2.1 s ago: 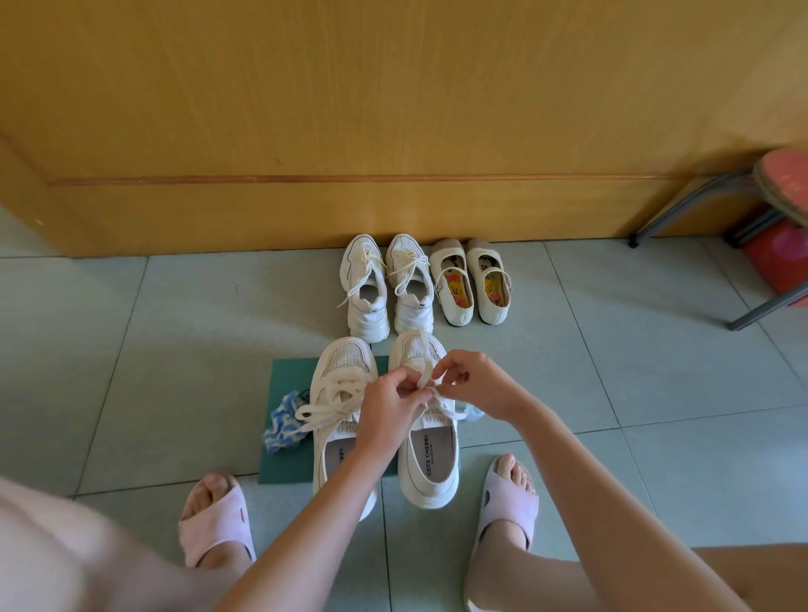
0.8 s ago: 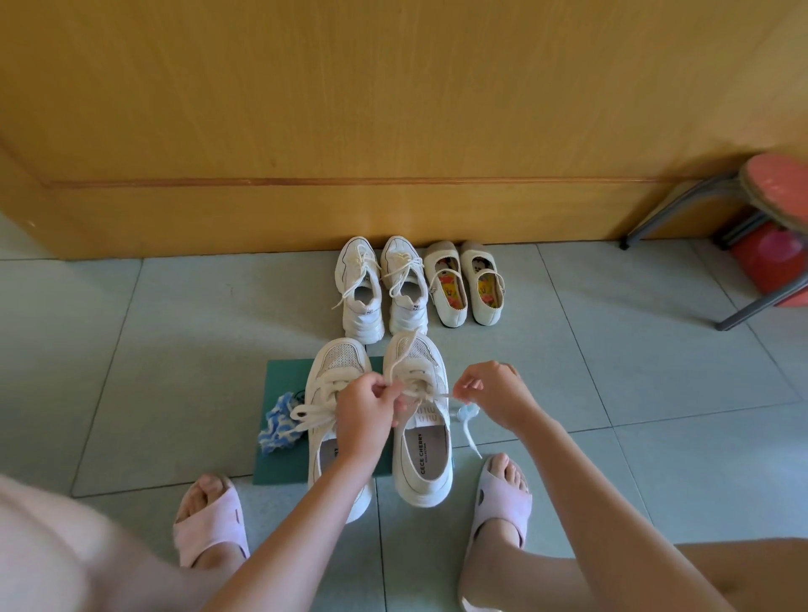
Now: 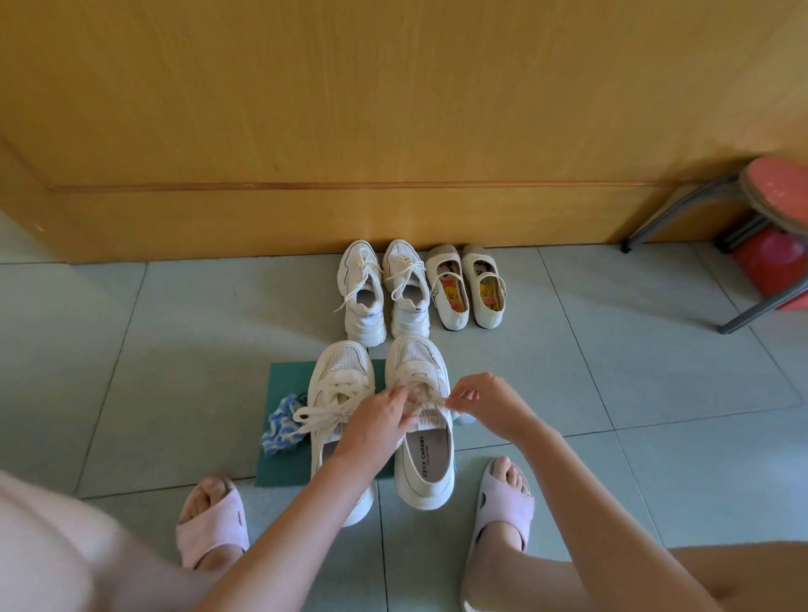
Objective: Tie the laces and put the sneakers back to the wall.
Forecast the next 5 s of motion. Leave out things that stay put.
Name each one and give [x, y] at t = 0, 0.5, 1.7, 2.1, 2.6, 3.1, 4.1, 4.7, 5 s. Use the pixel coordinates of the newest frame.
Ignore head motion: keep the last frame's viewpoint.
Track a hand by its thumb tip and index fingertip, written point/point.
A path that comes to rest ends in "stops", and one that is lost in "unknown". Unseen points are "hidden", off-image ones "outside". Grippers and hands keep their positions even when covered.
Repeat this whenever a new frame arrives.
left hand: [420, 406]/[414, 387] [412, 384]/[409, 400] [432, 369]/[436, 395] [421, 367]/[434, 380] [430, 380]/[433, 382] [431, 390]/[432, 383] [425, 389]/[424, 380] [410, 386]/[399, 387] [390, 389]/[387, 391]
right hand: [444, 401]/[449, 402] [447, 400]/[456, 395] [438, 372]/[429, 369] [435, 374]/[443, 377] [428, 396]/[434, 396] [431, 393]/[420, 392] [435, 390]/[423, 388] [451, 397]/[451, 405] [467, 397]/[463, 402]

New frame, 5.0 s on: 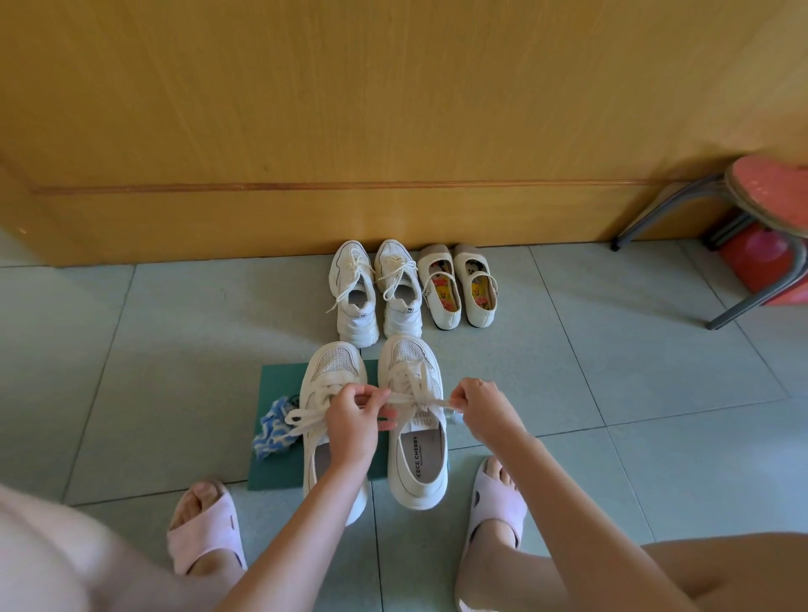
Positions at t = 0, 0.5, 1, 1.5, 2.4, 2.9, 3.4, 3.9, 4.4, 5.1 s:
white mesh sneaker (left shoe): [332, 428] [332, 428] [332, 428] [332, 428] [330, 421] [330, 387] [251, 312] [220, 294] [239, 298] [250, 292]
white mesh sneaker (right shoe): [414, 421] [414, 422] [415, 422] [413, 422] [410, 414] [404, 401] [338, 316] [289, 288] [290, 292] [298, 291]
left hand: [382, 390]/[379, 392] [383, 398]/[385, 402] [371, 397]/[377, 400] [376, 395]/[364, 395] [369, 436]/[308, 399] [357, 399]/[302, 365] [272, 318]/[217, 289] [240, 294]/[193, 276] [260, 300]/[221, 283] [267, 295]/[230, 280]
right hand: [460, 396]/[456, 401] [446, 401]/[456, 415] [462, 398]/[462, 403] [440, 383]/[449, 376] [385, 433]/[433, 387] [399, 406]/[428, 377] [338, 317]/[368, 289] [289, 282]/[314, 269] [283, 286]/[309, 276] [291, 289]/[316, 276]

